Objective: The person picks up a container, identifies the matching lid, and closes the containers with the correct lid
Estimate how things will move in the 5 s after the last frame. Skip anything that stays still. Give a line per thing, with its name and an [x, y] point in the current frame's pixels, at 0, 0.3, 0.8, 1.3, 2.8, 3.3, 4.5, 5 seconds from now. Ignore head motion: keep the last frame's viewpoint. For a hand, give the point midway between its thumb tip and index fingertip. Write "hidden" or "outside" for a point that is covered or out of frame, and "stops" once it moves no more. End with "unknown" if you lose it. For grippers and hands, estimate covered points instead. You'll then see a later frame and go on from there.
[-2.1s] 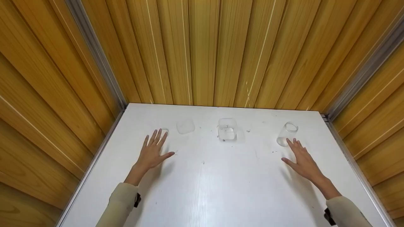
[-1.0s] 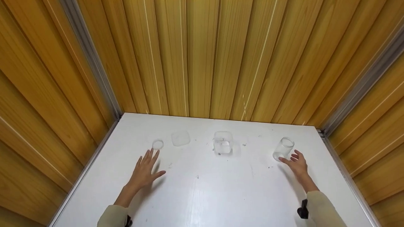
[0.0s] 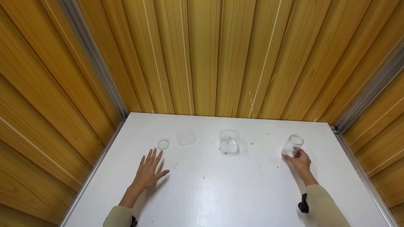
clear cylindrical jar: [292, 146] [294, 148] [282, 154] [252, 157] [230, 162] stops
left hand: [169, 164] [166, 163] [168, 164] [168, 165] [165, 150] [160, 147] [166, 149] [171, 142]
right hand: [294, 154] [293, 156] [282, 159] [255, 163] [233, 172] stops

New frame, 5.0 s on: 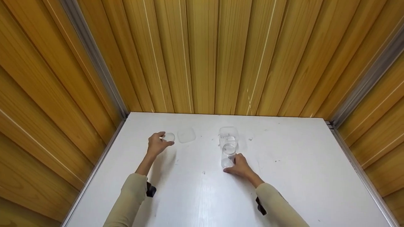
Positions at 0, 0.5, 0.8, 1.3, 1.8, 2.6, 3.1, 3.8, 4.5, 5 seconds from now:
small round clear lid: [169, 137] [187, 146] [193, 147] [200, 146] [206, 147] [209, 147] [214, 148] [223, 149] stops
left hand: [172, 140] [192, 149] [198, 150] [205, 148] [210, 149] [214, 149] [218, 150] [225, 150] [228, 151] [229, 152]

